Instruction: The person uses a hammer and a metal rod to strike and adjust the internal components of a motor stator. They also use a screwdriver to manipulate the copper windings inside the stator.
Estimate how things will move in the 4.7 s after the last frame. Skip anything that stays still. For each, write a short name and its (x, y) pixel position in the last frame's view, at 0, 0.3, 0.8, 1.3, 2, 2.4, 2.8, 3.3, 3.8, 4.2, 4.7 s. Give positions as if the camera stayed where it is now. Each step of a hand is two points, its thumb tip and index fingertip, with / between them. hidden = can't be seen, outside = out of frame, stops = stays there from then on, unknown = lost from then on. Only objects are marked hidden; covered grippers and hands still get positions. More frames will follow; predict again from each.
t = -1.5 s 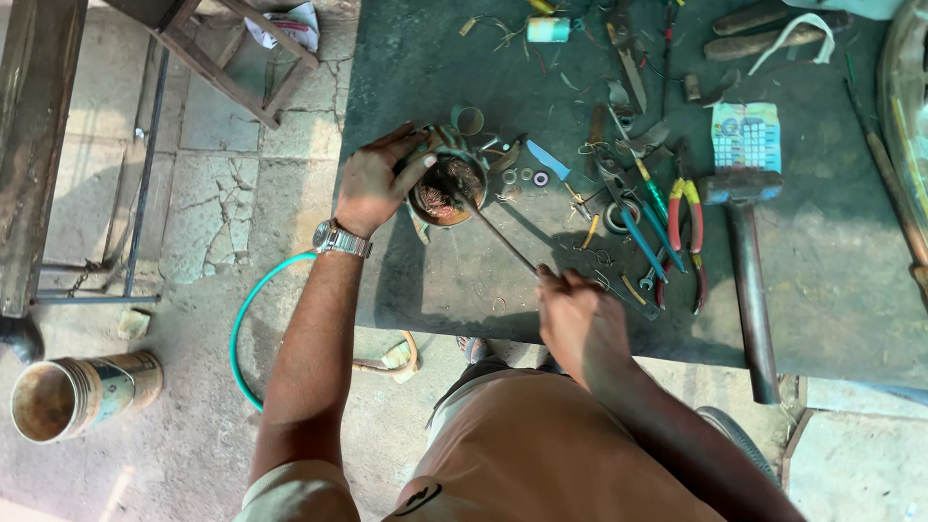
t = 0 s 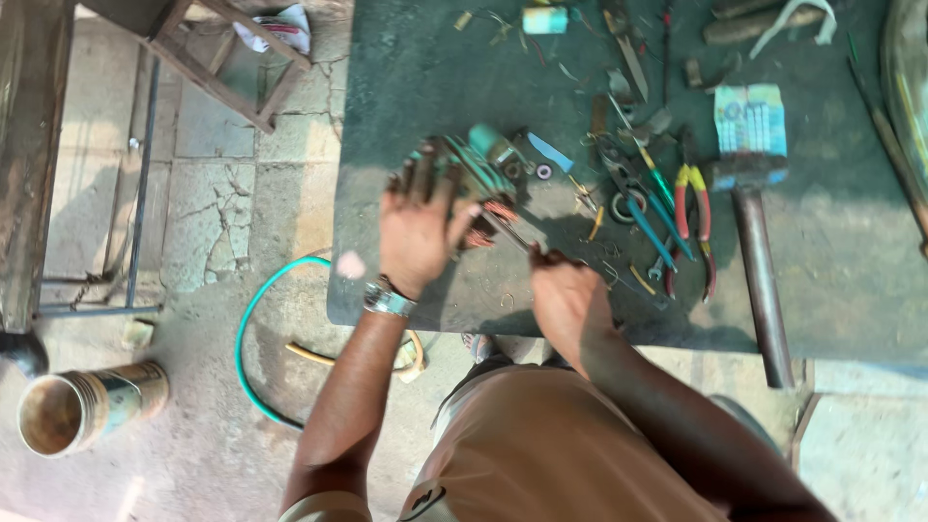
teal motor stator: (461, 186) (451, 183) (483, 206) (473, 206) (483, 212) (483, 212) (474, 217) (476, 205) (484, 185) (488, 175) (483, 177)
ribbed metal rod: (525, 245) (540, 237) (572, 241) (547, 265) (562, 268) (563, 277) (574, 288) (587, 290) (596, 279) (607, 256) (594, 262)
hammer with blue-marked head: (757, 254) (757, 254) (757, 254) (757, 254) (757, 254) (757, 254) (757, 254) (735, 216) (746, 270) (701, 417) (729, 455)
left hand: (477, 207)/(451, 161) (499, 213)/(482, 184) (530, 235)/(493, 157) (502, 256)/(471, 177) (443, 169)/(459, 126) (513, 247)/(521, 222) (543, 280)/(561, 269) (547, 273)/(560, 254) (553, 262)/(562, 247) (562, 242)/(570, 232) (559, 254)/(568, 241)
right hand: (546, 275)/(538, 245) (558, 259)/(550, 235) (587, 251)/(589, 242) (559, 282)/(554, 264) (571, 289)/(568, 270) (570, 295)/(569, 274) (571, 291)/(590, 285) (729, 234)/(743, 223) (733, 284)/(737, 284) (676, 407)/(690, 384) (690, 429)/(720, 421)

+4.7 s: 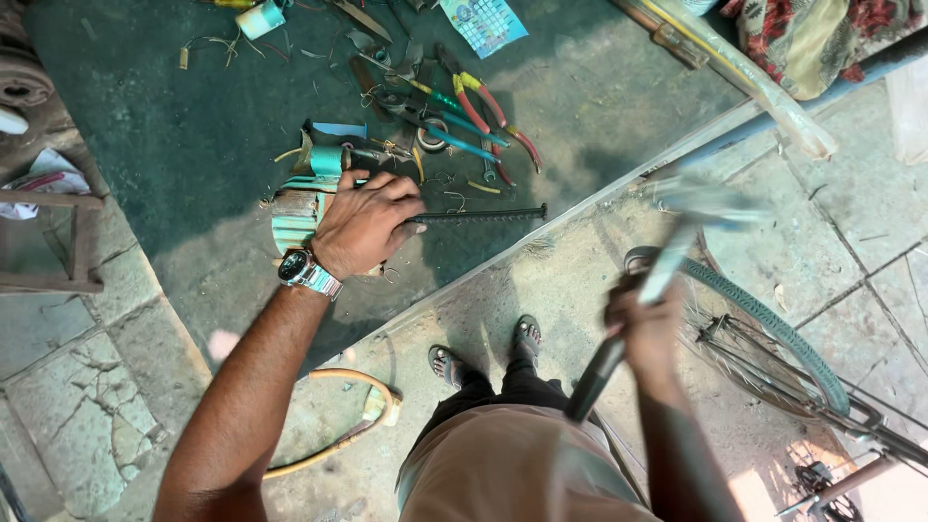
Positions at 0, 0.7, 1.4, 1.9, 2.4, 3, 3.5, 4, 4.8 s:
teal motor stator: (312, 215) (312, 212) (307, 215) (307, 212) (306, 215) (299, 213) (300, 220) (306, 211) (340, 201)
ribbed metal rod: (450, 218) (442, 213) (428, 216) (427, 217) (435, 227) (424, 217) (419, 219) (425, 214) (467, 208)
hammer with blue-marked head: (652, 287) (576, 288) (580, 303) (532, 226) (535, 240) (699, 283) (630, 298) (551, 307) (572, 293)
left hand: (417, 231)/(417, 216) (422, 234)/(414, 219) (409, 232)/(403, 218) (404, 231)/(399, 218) (420, 248)/(405, 225) (420, 235)/(408, 216) (416, 231)/(404, 215) (411, 232)/(402, 215) (456, 228)/(438, 209)
right hand: (617, 290)/(633, 268) (561, 307)/(562, 286) (556, 307)/(562, 291) (520, 204)/(520, 207) (521, 221)/(517, 222) (705, 275)/(679, 273) (630, 277)/(620, 280) (542, 279)/(532, 292) (578, 270)/(560, 278)

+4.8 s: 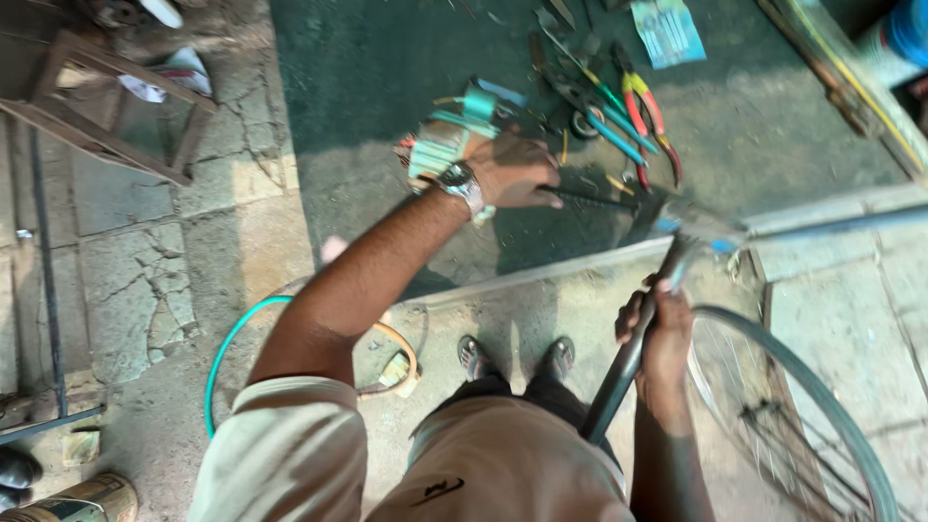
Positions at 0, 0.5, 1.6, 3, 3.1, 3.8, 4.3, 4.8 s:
ribbed metal rod: (568, 194) (549, 175) (563, 179) (553, 172) (553, 168) (568, 169) (568, 167) (569, 158)
hammer with blue-marked head: (655, 302) (629, 303) (633, 290) (616, 282) (614, 279) (621, 281) (633, 275) (622, 266)
left hand: (552, 209)/(538, 187) (556, 194)/(543, 179) (552, 193)/(554, 168) (529, 179)/(526, 163) (541, 191)/(530, 168) (562, 185)/(551, 166) (555, 177)/(538, 162) (561, 172)/(556, 156)
right hand: (669, 281)/(646, 285) (641, 283)/(617, 291) (643, 265)/(625, 272) (618, 254)/(607, 259) (617, 249)/(608, 255) (617, 252)/(609, 255) (644, 240)/(628, 245) (632, 235)/(619, 241)

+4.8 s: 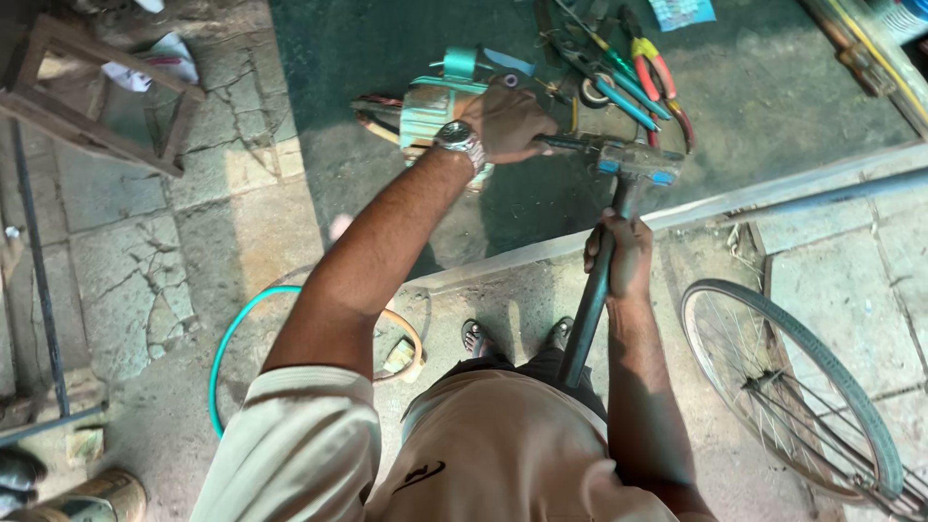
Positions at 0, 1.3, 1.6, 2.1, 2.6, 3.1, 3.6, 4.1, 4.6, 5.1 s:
hammer with blue-marked head: (609, 246) (598, 237) (628, 230) (609, 233) (569, 232) (594, 228) (603, 225) (597, 227) (584, 227) (575, 227)
left hand: (546, 155)/(541, 139) (546, 156)/(540, 139) (534, 157)/(533, 140) (522, 153)/(517, 146) (539, 163)/(533, 135) (537, 152)/(518, 139) (525, 150)/(513, 135) (523, 151)/(508, 142) (524, 153)/(512, 141) (514, 149)/(508, 137)
right hand: (619, 215)/(606, 222) (629, 190)/(598, 212) (665, 187)/(630, 202) (653, 200)/(616, 211) (594, 187)/(570, 207) (622, 191)/(602, 198) (621, 192)/(603, 208) (613, 192)/(596, 204) (601, 194)/(584, 207) (586, 192)/(572, 204)

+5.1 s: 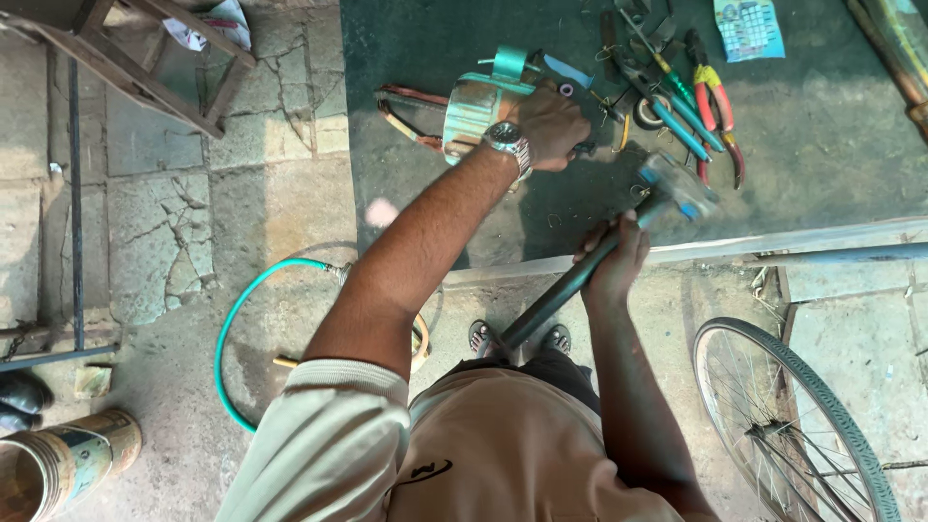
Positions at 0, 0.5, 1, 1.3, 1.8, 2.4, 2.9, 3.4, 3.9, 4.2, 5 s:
teal motor stator: (484, 122) (479, 114) (471, 143) (478, 146) (478, 146) (478, 146) (478, 146) (478, 146) (428, 133) (509, 133) (531, 139)
ribbed metal rod: (583, 148) (561, 158) (536, 170) (520, 178) (537, 158) (550, 157) (549, 151) (585, 159) (750, 94) (766, 52) (704, 46)
hammer with blue-marked head: (609, 244) (606, 251) (777, 216) (786, 186) (775, 120) stops
U-shaped copper wire bundle: (407, 116) (407, 116) (407, 116) (378, 145) (391, 140) (351, 59) (405, 51) (386, 39) stops
green-handled screwdriver: (661, 62) (661, 62) (661, 62) (661, 62) (661, 62) (661, 62) (661, 62) (661, 62) (661, 62) (661, 62) (616, 38)
left hand: (554, 154)/(549, 142) (544, 151)/(546, 136) (585, 159)/(588, 124) (357, 109)/(367, 91) (383, 137)/(387, 129) (338, 71)/(344, 69) (411, 45)/(392, 6) (468, 99)/(452, 38) (424, 100)/(415, 74) (517, 119)/(501, 82) (546, 178)/(469, 93)
right hand: (621, 208)/(605, 218) (611, 209)/(602, 223) (757, 196)/(798, 173) (762, 181)/(782, 165) (549, 184)/(547, 165) (634, 175)/(625, 173) (626, 176)/(629, 182) (658, 181)/(658, 189) (804, 173)/(803, 193) (774, 149)/(785, 144) (622, 59)/(617, 35)

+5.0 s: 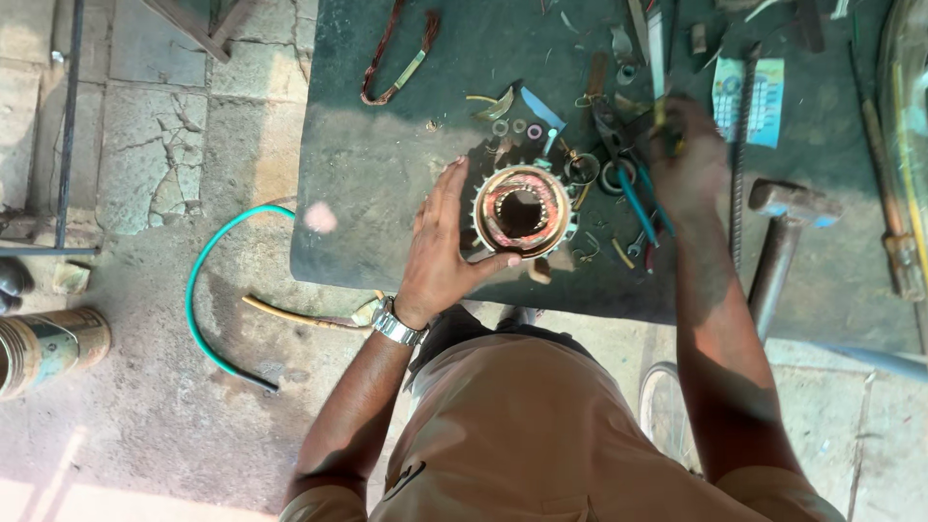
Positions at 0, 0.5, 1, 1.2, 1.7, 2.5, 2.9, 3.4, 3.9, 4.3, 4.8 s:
green-handled screwdriver: (660, 110) (567, 218) (375, 196) (376, 200) (424, 202) (427, 193) (415, 184) (406, 206) (437, 205) (457, 211) (456, 201)
left hand: (519, 263)/(463, 158) (491, 255)/(495, 208) (353, 212)/(366, 188) (342, 221)/(363, 197) (369, 228)/(400, 200) (367, 213)/(400, 190) (349, 181)/(394, 176) (349, 208)/(395, 200) (380, 210)/(430, 201) (406, 212)/(431, 202) (419, 203)/(442, 191)
right hand: (660, 133)/(663, 106) (551, 235)/(561, 219) (605, 200)/(612, 179) (595, 206)/(598, 187) (595, 215)/(596, 199) (531, 184)/(534, 164) (534, 186)/(539, 167) stops

